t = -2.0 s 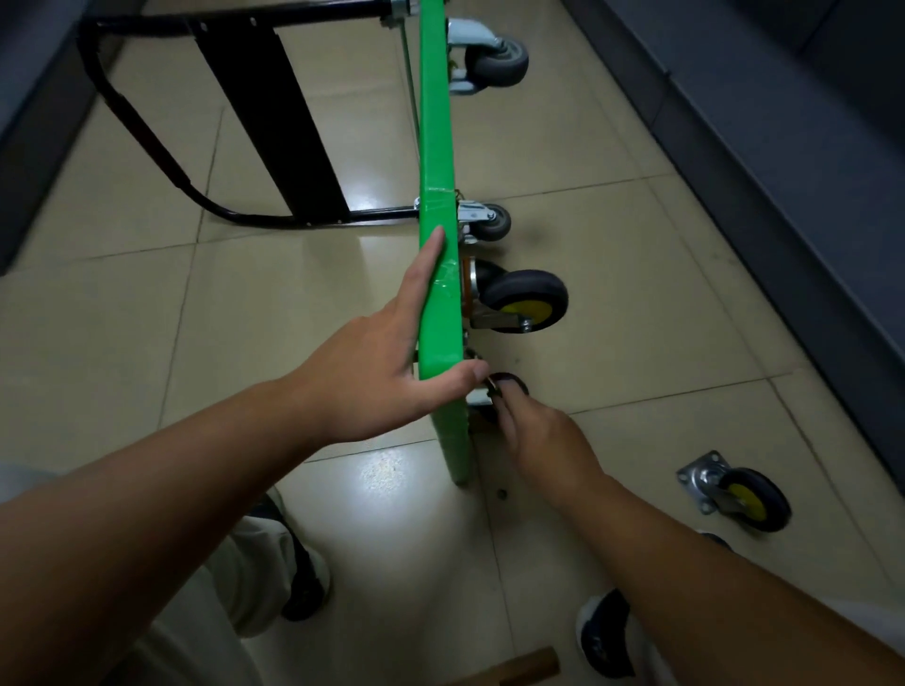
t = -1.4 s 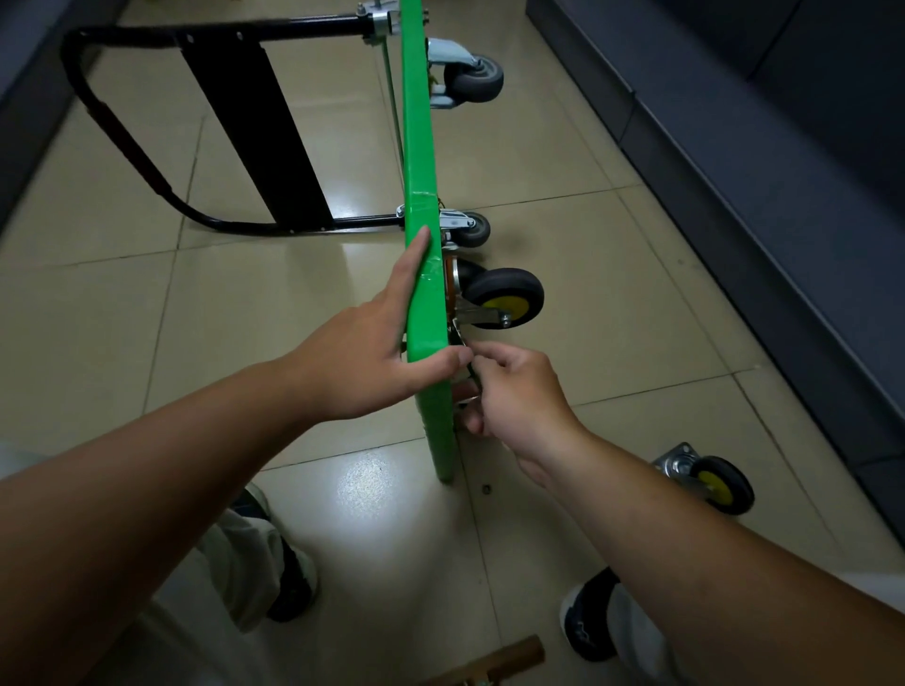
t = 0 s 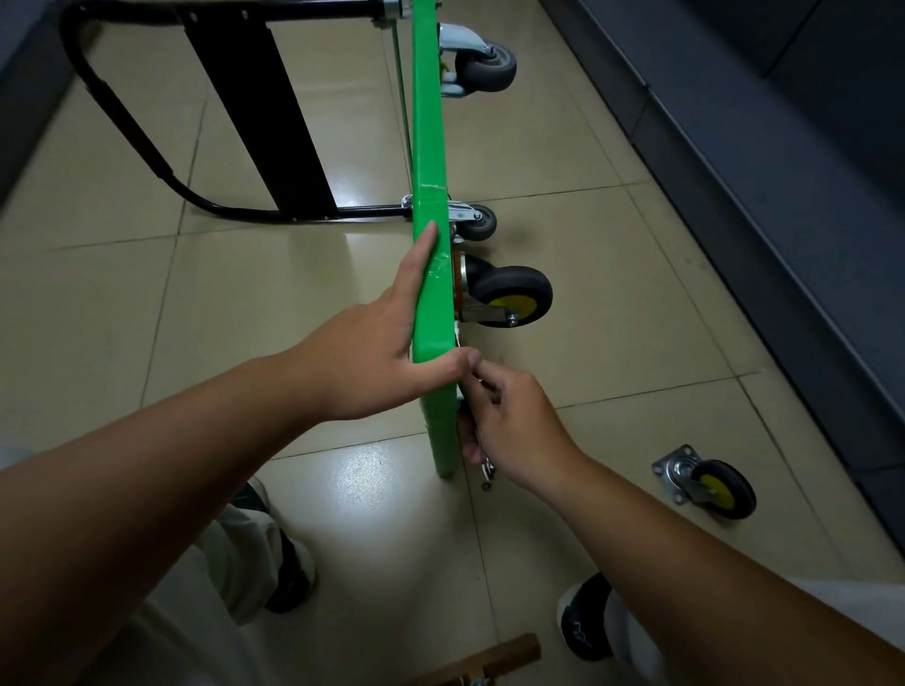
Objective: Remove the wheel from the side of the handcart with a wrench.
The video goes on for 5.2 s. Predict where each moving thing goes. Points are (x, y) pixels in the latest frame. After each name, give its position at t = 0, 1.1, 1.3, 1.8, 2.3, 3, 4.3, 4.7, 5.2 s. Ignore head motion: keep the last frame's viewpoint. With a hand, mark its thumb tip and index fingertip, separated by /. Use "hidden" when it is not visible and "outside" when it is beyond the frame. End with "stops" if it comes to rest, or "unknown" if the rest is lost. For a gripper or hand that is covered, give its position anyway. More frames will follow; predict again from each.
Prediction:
silver open-end wrench: (477, 431) (484, 384) (486, 394) (478, 403) (470, 428) (514, 443) (464, 395) (476, 420) (498, 421)
right hand: (463, 372)/(442, 366) (479, 350)/(455, 350) (481, 359)/(464, 340) (461, 356)/(445, 354) (461, 384)/(451, 357) (507, 433)/(496, 435) (464, 355)/(439, 355) (472, 389)/(458, 353) (499, 433)/(489, 418)

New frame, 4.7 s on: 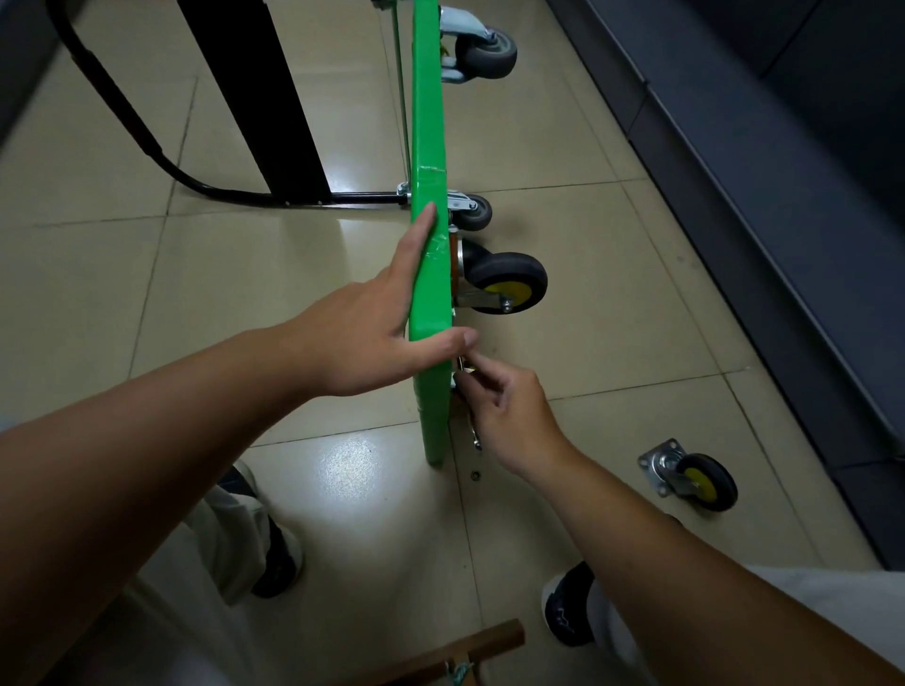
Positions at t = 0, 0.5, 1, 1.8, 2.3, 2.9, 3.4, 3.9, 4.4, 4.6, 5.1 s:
silver open-end wrench: (468, 407) (490, 410) (481, 378) (464, 407) (472, 391) (481, 373) (475, 363) (460, 406) (454, 393) (477, 419) (531, 478)
right hand: (465, 377)/(452, 341) (490, 422)/(481, 407) (471, 347)/(452, 336) (453, 368)/(438, 348) (456, 357)/(446, 337) (488, 371)/(474, 379) (476, 335)/(457, 325) (452, 361)/(434, 349) (450, 374)/(440, 351) (449, 363)/(440, 341) (527, 481)/(535, 488)

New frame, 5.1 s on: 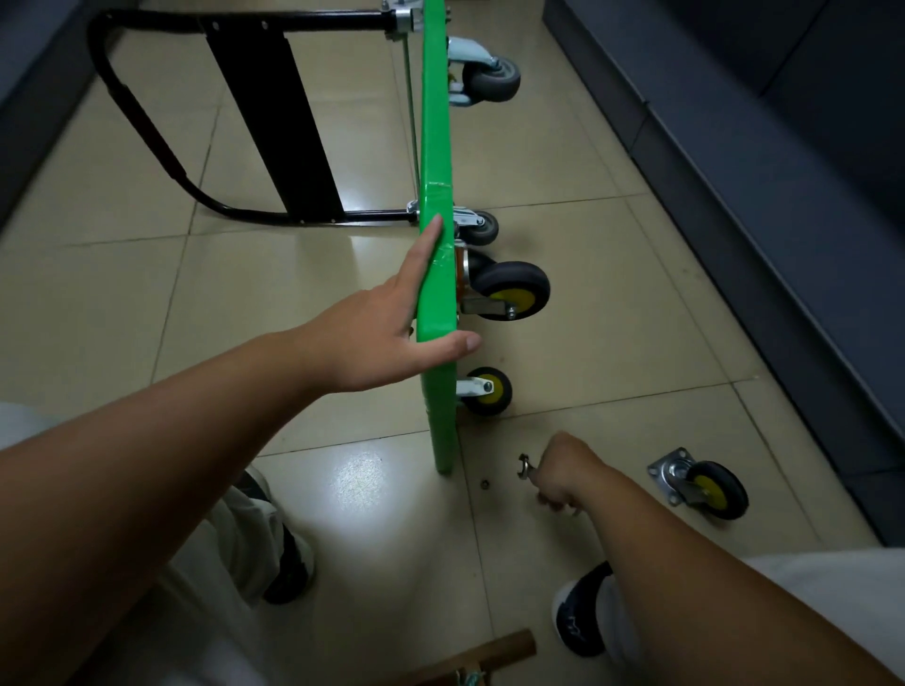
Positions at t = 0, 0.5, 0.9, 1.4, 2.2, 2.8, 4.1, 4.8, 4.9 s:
silver open-end wrench: (540, 481) (486, 368) (485, 387) (464, 411) (485, 408) (496, 407) (474, 392) (473, 392) (482, 402)
right hand: (536, 484)/(545, 490) (482, 343)/(479, 326) (474, 347)/(455, 340) (456, 374)/(443, 352) (456, 351)/(446, 363) (497, 416)/(485, 406) (460, 350)/(447, 345) (468, 370)/(457, 344) (465, 363)/(456, 342)

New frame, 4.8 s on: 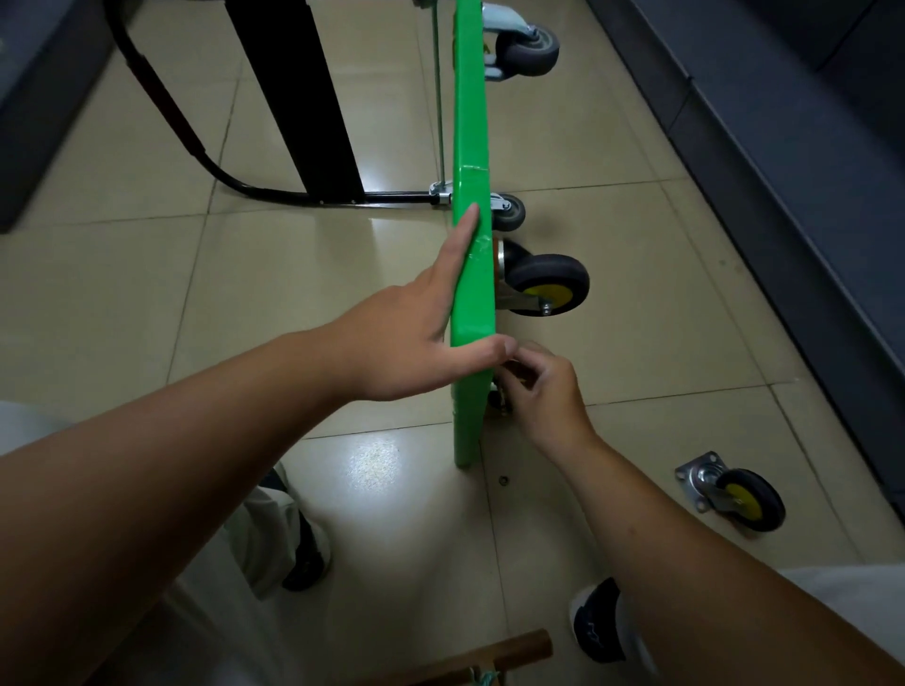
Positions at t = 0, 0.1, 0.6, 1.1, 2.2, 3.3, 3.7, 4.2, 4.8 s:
silver open-end wrench: (501, 393) (509, 404) (545, 449) (525, 377) (488, 408) (539, 391) (519, 377) (498, 408) (496, 393)
right hand: (495, 369)/(485, 342) (492, 362)/(484, 340) (540, 446)/(538, 451) (514, 340)/(496, 359) (482, 359)/(463, 365) (538, 395)/(530, 399) (512, 346)/(504, 332) (493, 358)/(475, 352) (491, 370)/(482, 342)

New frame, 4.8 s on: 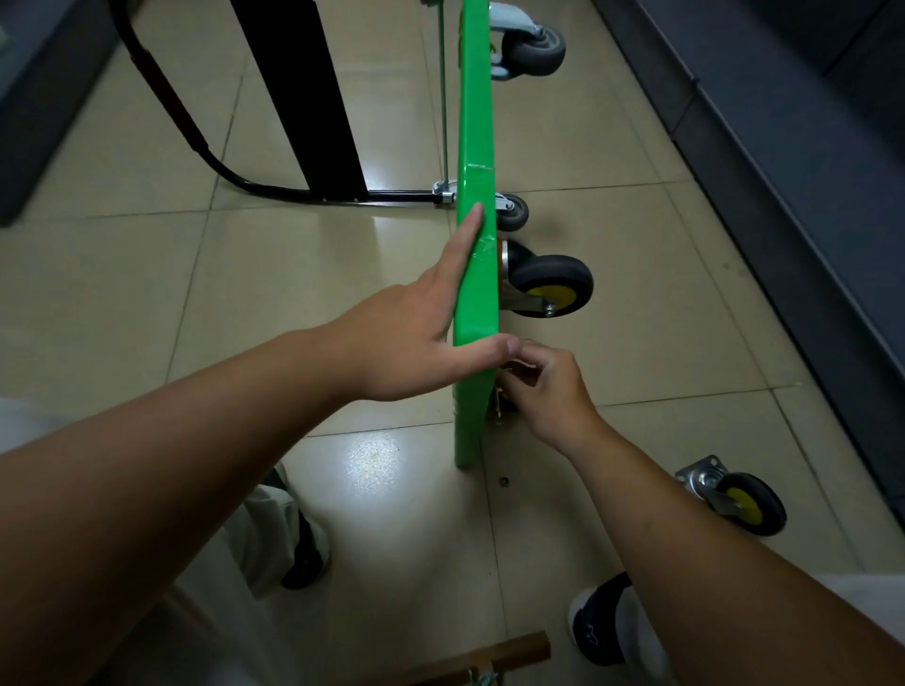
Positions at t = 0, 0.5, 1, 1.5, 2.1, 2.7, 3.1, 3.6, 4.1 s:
silver open-end wrench: (498, 393) (539, 428) (529, 380) (502, 412) (495, 396) (545, 456) (529, 367) (512, 384) (499, 411)
right hand: (493, 371)/(485, 342) (537, 434)/(531, 434) (518, 340)/(500, 350) (492, 361)/(473, 357) (493, 372)/(480, 344) (539, 455)/(538, 464) (529, 355)/(514, 348) (497, 345)/(488, 341) (495, 378)/(485, 347)

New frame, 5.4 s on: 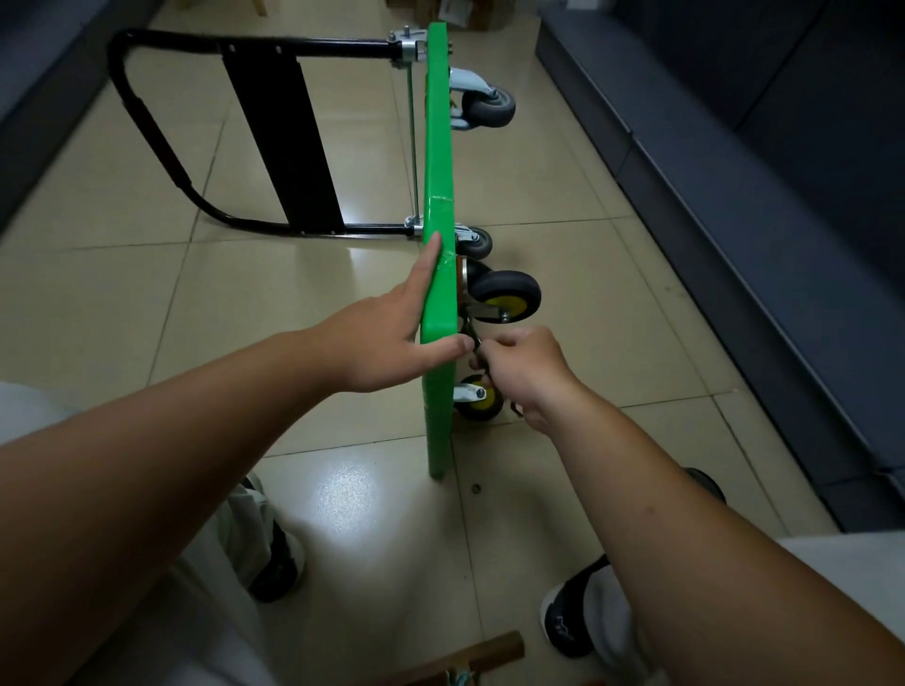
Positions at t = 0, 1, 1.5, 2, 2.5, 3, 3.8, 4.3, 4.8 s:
silver open-end wrench: (485, 366) (459, 405) (478, 420) (498, 435) (479, 384) (466, 388) (495, 440) (510, 466) (481, 377)
right hand: (484, 349)/(466, 353) (459, 380)/(450, 355) (461, 371)/(451, 348) (491, 438)/(492, 438) (460, 342)/(443, 337) (456, 344)/(434, 341) (462, 363)/(448, 343) (518, 475)/(517, 485) (471, 347)/(454, 341)

